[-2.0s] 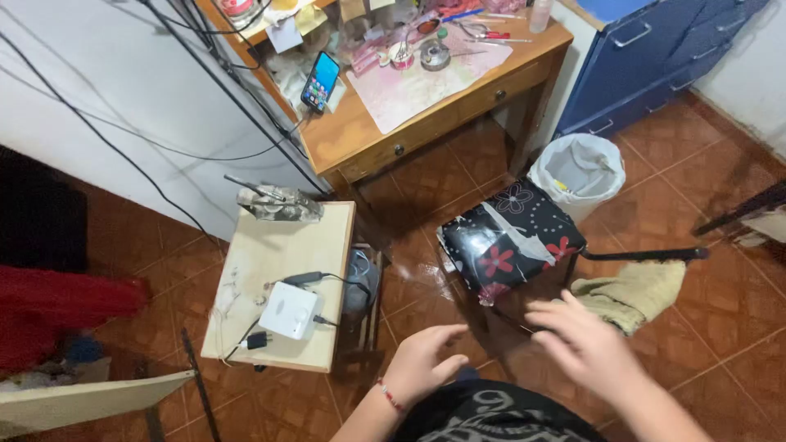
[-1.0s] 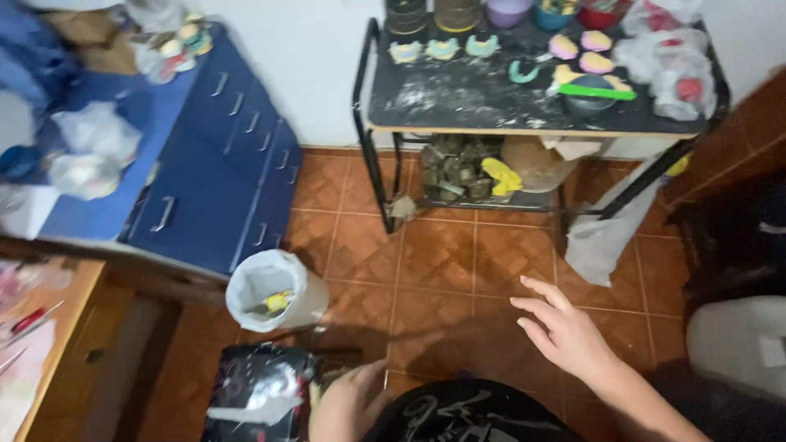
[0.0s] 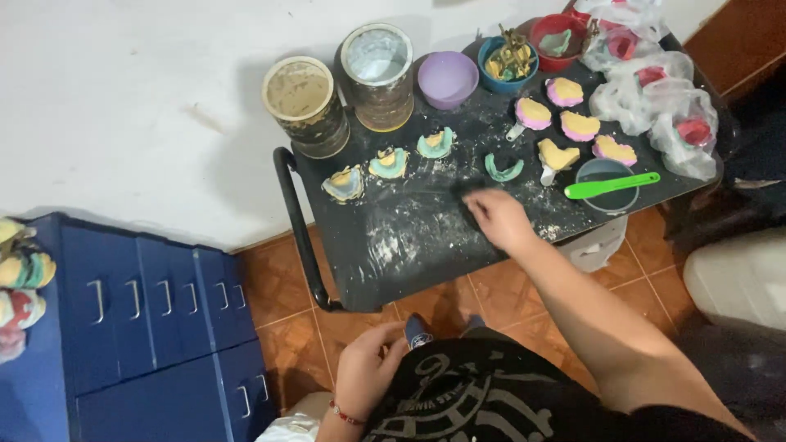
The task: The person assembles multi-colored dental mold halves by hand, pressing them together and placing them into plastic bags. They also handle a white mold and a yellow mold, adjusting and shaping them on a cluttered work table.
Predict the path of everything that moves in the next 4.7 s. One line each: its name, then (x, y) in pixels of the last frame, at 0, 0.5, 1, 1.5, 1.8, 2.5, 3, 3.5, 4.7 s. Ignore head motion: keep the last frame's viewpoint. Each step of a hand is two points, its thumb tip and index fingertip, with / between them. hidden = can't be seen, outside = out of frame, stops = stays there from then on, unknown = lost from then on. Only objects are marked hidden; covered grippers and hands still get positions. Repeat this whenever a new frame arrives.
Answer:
green and yellow dental cast: (435, 144) (429, 154) (422, 211) (514, 210) (564, 202) (751, 136) outside outside outside
red wax and green dental mold: (650, 76) (650, 76) (650, 76) (650, 76) (650, 76) (650, 76) (650, 76) (665, 85) (724, 50)
left hand: (402, 342)/(407, 328) (393, 309)/(394, 295) (419, 237)/(398, 208) (501, 222)/(501, 191) (550, 210)/(547, 180) (672, 150)/(656, 132) (646, 92)/(640, 81) (644, 105)/(639, 89) (684, 58)/(671, 51)
right hand: (467, 206)/(464, 202) (434, 167)/(414, 143) (423, 234)/(401, 185) (512, 241)/(545, 181) (558, 236)/(592, 177) (746, 161)/(772, 118) outside outside outside

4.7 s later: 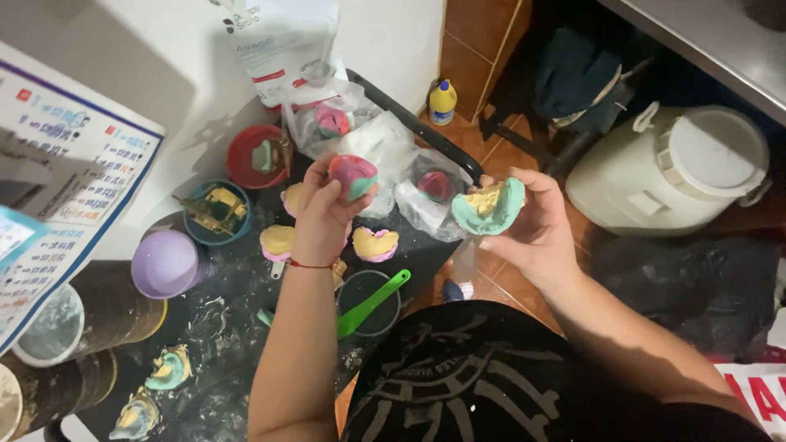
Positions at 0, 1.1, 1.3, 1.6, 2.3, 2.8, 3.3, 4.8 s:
green and yellow dental cast: (488, 206) (454, 250) (451, 252) (438, 238) hidden hidden (382, 158) (382, 158)
green and yellow dental cast: (168, 367) (168, 367) (168, 367) (168, 367) (168, 367) (168, 367) (177, 365) (479, 239)
red wax and green dental mold: (352, 177) (441, 237) (442, 238) (429, 225) (382, 150) (381, 147) stops
left hand: (339, 179)/(336, 160) (431, 257)/(453, 223) (460, 297)/(448, 211) (432, 254)/(430, 206) (384, 142)/(383, 139) (381, 150)/(395, 133) (196, 378)/(157, 342) (364, 158)/(355, 143)
right hand: (479, 244)/(515, 171) (449, 272)/(454, 214) (447, 276)/(456, 217) (437, 273)/(449, 202) (493, 256)/(509, 205) (472, 254)/(468, 209) (438, 259)/(430, 259) (498, 255)/(491, 204)

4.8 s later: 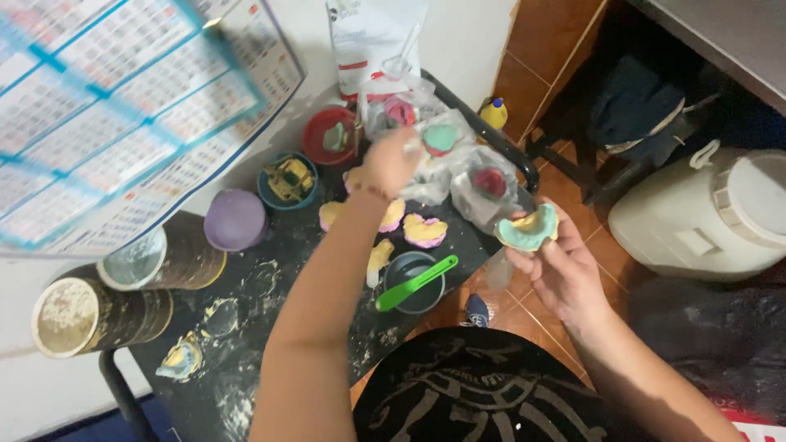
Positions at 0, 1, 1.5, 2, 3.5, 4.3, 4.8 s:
green and yellow dental cast: (528, 228) (503, 213) (548, 192) (648, 233) hidden hidden hidden
large white plastic bag: (497, 270) (497, 270) (497, 270) (497, 270) (513, 206) (501, 214) (510, 216)
left hand: (420, 151)/(414, 137) (482, 209)/(466, 226) (517, 179)/(508, 212) (566, 168)/(547, 194) (552, 236)/(542, 246) (513, 234)/(511, 233) (523, 256)/(508, 245)
right hand: (546, 243)/(542, 199) (514, 229)/(513, 173) (562, 209)/(547, 152) (683, 225)/(653, 210) (566, 247)/(569, 235) (564, 242)/(568, 228) (566, 244)/(574, 232)

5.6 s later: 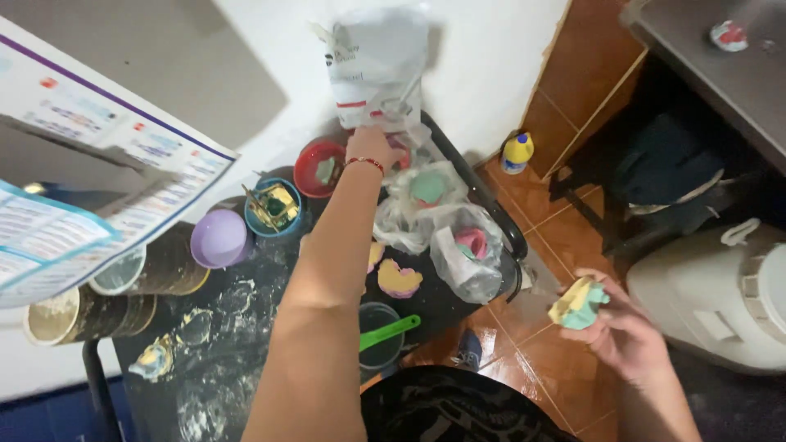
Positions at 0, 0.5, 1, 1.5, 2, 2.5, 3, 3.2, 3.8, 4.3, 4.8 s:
green and yellow dental cast: (578, 303) (506, 354) (487, 359) (371, 327) (305, 344) (322, 340) (351, 300) (374, 188) (403, 161) hidden hidden
red wax and green dental mold: (399, 153) (400, 156) (374, 150) (275, 251) (271, 340) (297, 333) (341, 283) (364, 176) (377, 165) (386, 159) (386, 159)
gray mixing bowl: (376, 335) (376, 335) (376, 335) (376, 335) (376, 335) (376, 335) (376, 335) (376, 335) (376, 335) (378, 329) (253, 373)
green plastic spatula: (388, 333) (388, 333) (388, 333) (388, 333) (388, 333) (388, 333) (388, 333) (388, 333) (388, 333) (378, 332) (258, 387)
left hand: (405, 155)/(382, 143) (404, 163)/(389, 139) (387, 156)/(380, 138) (261, 254)/(277, 229) (281, 381)/(270, 306) (298, 364)/(296, 308) (338, 313)/(336, 257) (364, 204)/(359, 159) (393, 151)/(399, 140) (317, 365)/(309, 345) outside/(265, 433)
right hand: (599, 319)/(578, 275) (524, 377)/(516, 311) (492, 398)/(509, 318) (375, 356)/(386, 296) (323, 358)/(343, 307) (317, 366)/(352, 311) (362, 334)/(391, 282) (423, 319)/(455, 276) (497, 333)/(512, 311) (384, 364)/(379, 354) (257, 402)/(258, 397)

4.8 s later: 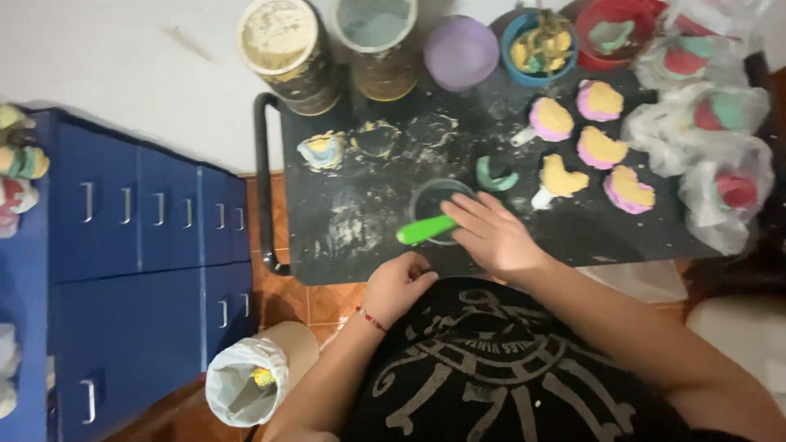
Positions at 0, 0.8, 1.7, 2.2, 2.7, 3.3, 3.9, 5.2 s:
blue-gray and yellow dental cast: (322, 150) (333, 153) (338, 152) (337, 151) (338, 152) (338, 151) (332, 142) (529, 222)
gray mixing bowl: (442, 211) (373, 213) stops
green plastic spatula: (436, 226) (374, 222) stops
left hand: (437, 277)/(428, 269) (327, 175)/(342, 130) (328, 164)/(341, 136) (326, 169)/(339, 137) (334, 150)/(344, 140) (332, 168)/(329, 144) (319, 157)/(318, 148) (475, 251)/(441, 183)
right hand: (459, 237)/(459, 234) (427, 238)/(412, 223) (474, 245)/(466, 233) (483, 239)/(473, 235) (482, 239)/(473, 235) (483, 239)/(473, 237) (481, 238)/(473, 235) (534, 260)/(559, 189)

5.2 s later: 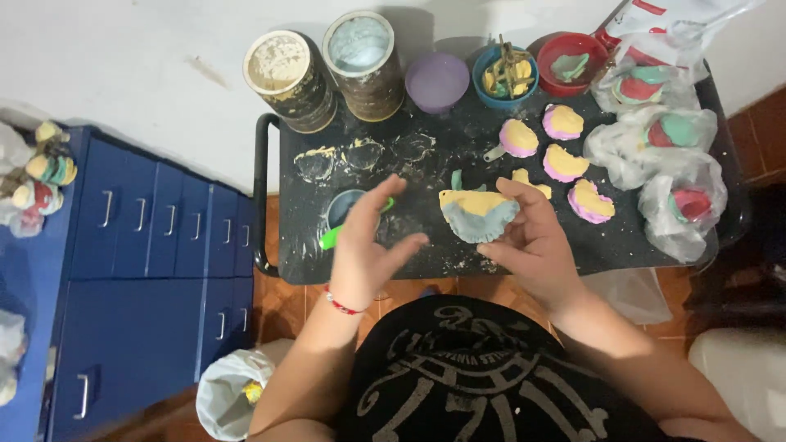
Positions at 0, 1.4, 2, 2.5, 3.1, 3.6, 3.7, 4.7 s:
blue-gray and yellow dental cast: (478, 215) (545, 251) (549, 272) (589, 313) (526, 274) (404, 226) (405, 229) hidden
left hand: (425, 237)/(394, 175) (417, 177)/(396, 171) (552, 275)/(553, 263) (591, 316)/(590, 303) (528, 273)/(533, 253) (426, 233)/(399, 218) (429, 237)/(402, 220) outside
right hand: (484, 250)/(504, 187) (534, 282)/(570, 247) (570, 262)/(559, 259) (643, 310)/(640, 332) (702, 294)/(693, 306) (629, 291)/(634, 302) (604, 289)/(597, 283) outside

